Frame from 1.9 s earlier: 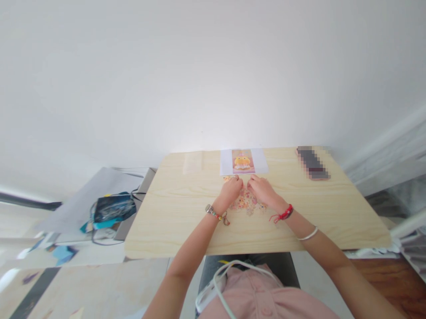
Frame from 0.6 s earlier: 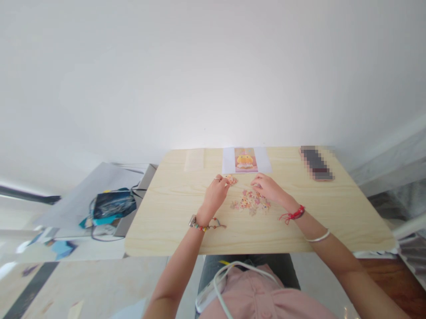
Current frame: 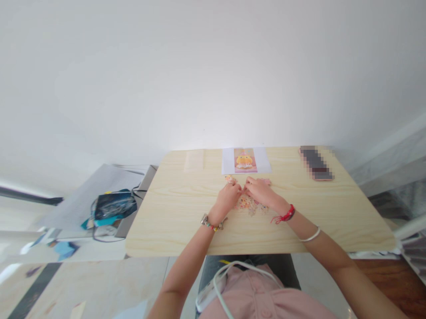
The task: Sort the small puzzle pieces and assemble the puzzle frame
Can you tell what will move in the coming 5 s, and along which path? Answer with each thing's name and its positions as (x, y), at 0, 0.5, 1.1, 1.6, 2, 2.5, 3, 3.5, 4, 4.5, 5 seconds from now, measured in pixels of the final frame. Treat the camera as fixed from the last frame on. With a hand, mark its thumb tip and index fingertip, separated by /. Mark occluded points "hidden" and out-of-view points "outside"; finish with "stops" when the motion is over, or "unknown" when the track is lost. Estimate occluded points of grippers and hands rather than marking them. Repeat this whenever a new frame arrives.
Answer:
small puzzle piece: (243, 191) (243, 187) (265, 181) hidden hidden hidden hidden hidden hidden hidden hidden
small puzzle piece: hidden hidden hidden hidden hidden (255, 191) (254, 193) (266, 182) (262, 179) hidden hidden
left hand: (240, 192)/(240, 192) (241, 188)/(240, 186) (263, 180)/(261, 180) (242, 188)/(243, 183) (250, 194)/(253, 190) (253, 195)/(253, 193) (252, 194)/(253, 189) (265, 184)/(266, 181) (264, 180)/(261, 178) (255, 190)/(256, 184) (257, 199)/(258, 199)
right hand: (247, 190)/(248, 192) (247, 188)/(246, 188) (268, 181)/(266, 181) (258, 195)/(258, 192) (256, 193)/(257, 194) (256, 195)/(255, 193) (256, 195)/(254, 192) (267, 185)/(265, 183) (265, 181)/(263, 180) (266, 201)/(263, 200) (263, 200)/(262, 202)

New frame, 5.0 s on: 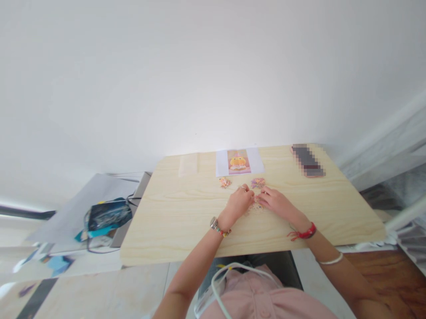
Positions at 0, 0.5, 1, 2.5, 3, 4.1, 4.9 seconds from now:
small puzzle piece: (256, 197) (255, 195) (254, 193) (218, 183) hidden hidden hidden
small puzzle piece: hidden hidden hidden hidden hidden (240, 189) (265, 184)
left hand: (253, 200)/(253, 199) (253, 194)/(254, 197) (249, 193)/(248, 199) (217, 186)/(220, 184) (227, 193)/(230, 189) (236, 192)/(238, 190) (250, 189)/(250, 184)
right hand: (258, 200)/(258, 203) (258, 199)/(255, 198) (259, 198)/(255, 193) (243, 191)/(241, 191) (247, 193)/(249, 195) (243, 191)/(241, 191) (268, 186)/(266, 186)

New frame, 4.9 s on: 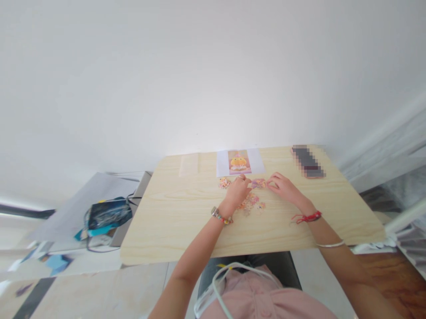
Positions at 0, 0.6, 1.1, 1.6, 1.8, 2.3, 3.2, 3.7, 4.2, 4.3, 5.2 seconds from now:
small puzzle piece: hidden hidden (245, 193) (249, 189) (253, 187) (267, 184) hidden hidden hidden hidden hidden
small puzzle piece: hidden hidden hidden hidden hidden hidden hidden (242, 192) (242, 192) (242, 193) (261, 183)
left hand: (250, 189)/(251, 184) (240, 194)/(242, 190) (240, 195)/(243, 192) (245, 191)/(246, 188) (249, 191)/(249, 187) (245, 188)/(247, 183) (236, 195)/(238, 191) (239, 193)/(240, 193) (241, 193)/(240, 193) (241, 193)/(240, 192) (258, 184)/(257, 183)
right hand: (268, 186)/(266, 187) (251, 197)/(251, 197) (248, 191)/(247, 195) (251, 192)/(248, 188) (254, 190)/(250, 188) (269, 186)/(266, 184) (245, 196)/(245, 194) (242, 194)/(243, 193) (243, 193)/(245, 194) (243, 194)/(245, 195) (262, 185)/(263, 184)

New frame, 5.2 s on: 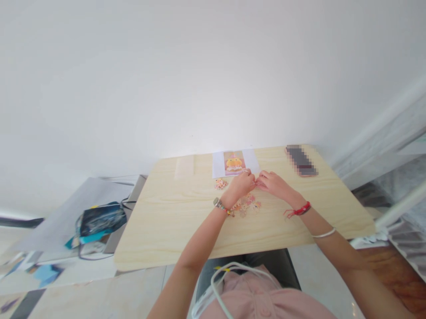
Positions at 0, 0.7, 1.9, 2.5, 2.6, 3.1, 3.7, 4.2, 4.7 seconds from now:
left hand: (253, 184)/(252, 183) (231, 197)/(232, 191) (253, 191)/(252, 186) (258, 183)/(258, 183) (254, 184)/(254, 182) (242, 207)/(244, 203) (250, 204)/(250, 203) (246, 209)/(247, 207) (250, 209)/(250, 205)
right hand: (258, 185)/(259, 184) (254, 198)/(253, 199) (259, 191)/(256, 187) (264, 185)/(263, 184) (265, 186)/(263, 184) (259, 205)/(259, 205) (255, 205)/(254, 201) (258, 206)/(252, 203) (255, 208)/(253, 206)

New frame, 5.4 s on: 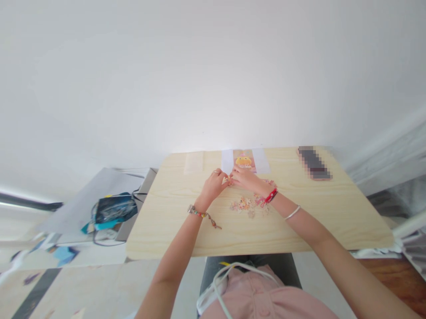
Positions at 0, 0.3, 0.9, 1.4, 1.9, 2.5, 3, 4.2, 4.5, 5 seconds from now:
small pink puzzle piece: hidden hidden hidden (260, 200) (256, 197) (249, 192) (237, 184) (224, 183) (225, 185) (225, 187)
left hand: (229, 182)/(228, 179) (231, 184)/(229, 179) (240, 201)/(241, 196) (258, 202)/(258, 199) (253, 198)/(254, 199) (245, 192)/(246, 193) (233, 185)/(234, 187) (223, 184)/(225, 185) (224, 187)/(226, 185) (255, 203)/(255, 201)
right hand: (231, 181)/(233, 179) (236, 183)/(236, 181) (261, 198)/(260, 199) (262, 199)/(263, 201) (258, 201)/(255, 197) (254, 193)/(252, 193) (242, 185)/(241, 187) (243, 181)/(242, 183) (262, 193)/(258, 194) (262, 200)/(263, 201)

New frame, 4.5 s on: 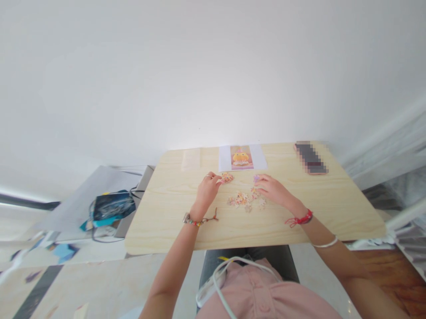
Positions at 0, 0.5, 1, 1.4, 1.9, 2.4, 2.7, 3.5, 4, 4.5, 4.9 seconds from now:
small pink puzzle piece: hidden hidden (254, 194) (252, 190) (238, 186) (222, 181) (221, 182) hidden hidden hidden hidden
left hand: (221, 183)/(223, 181) (252, 198)/(252, 196) (254, 197)/(253, 198) (248, 190)/(248, 193) (234, 188)/(234, 188) (219, 183)/(220, 183) (218, 183)/(219, 181) (255, 202)/(256, 203) (256, 196)/(255, 198) (255, 197)/(256, 198) (257, 193)/(256, 195)
right hand: (258, 189)/(255, 190) (259, 195)/(259, 196) (259, 197)/(258, 198) (257, 191)/(254, 188) (243, 186)/(243, 188) (228, 183)/(228, 183) (230, 183)/(229, 184) (264, 201)/(264, 203) (265, 197)/(261, 196) (265, 197)/(262, 198) (267, 194)/(263, 194)

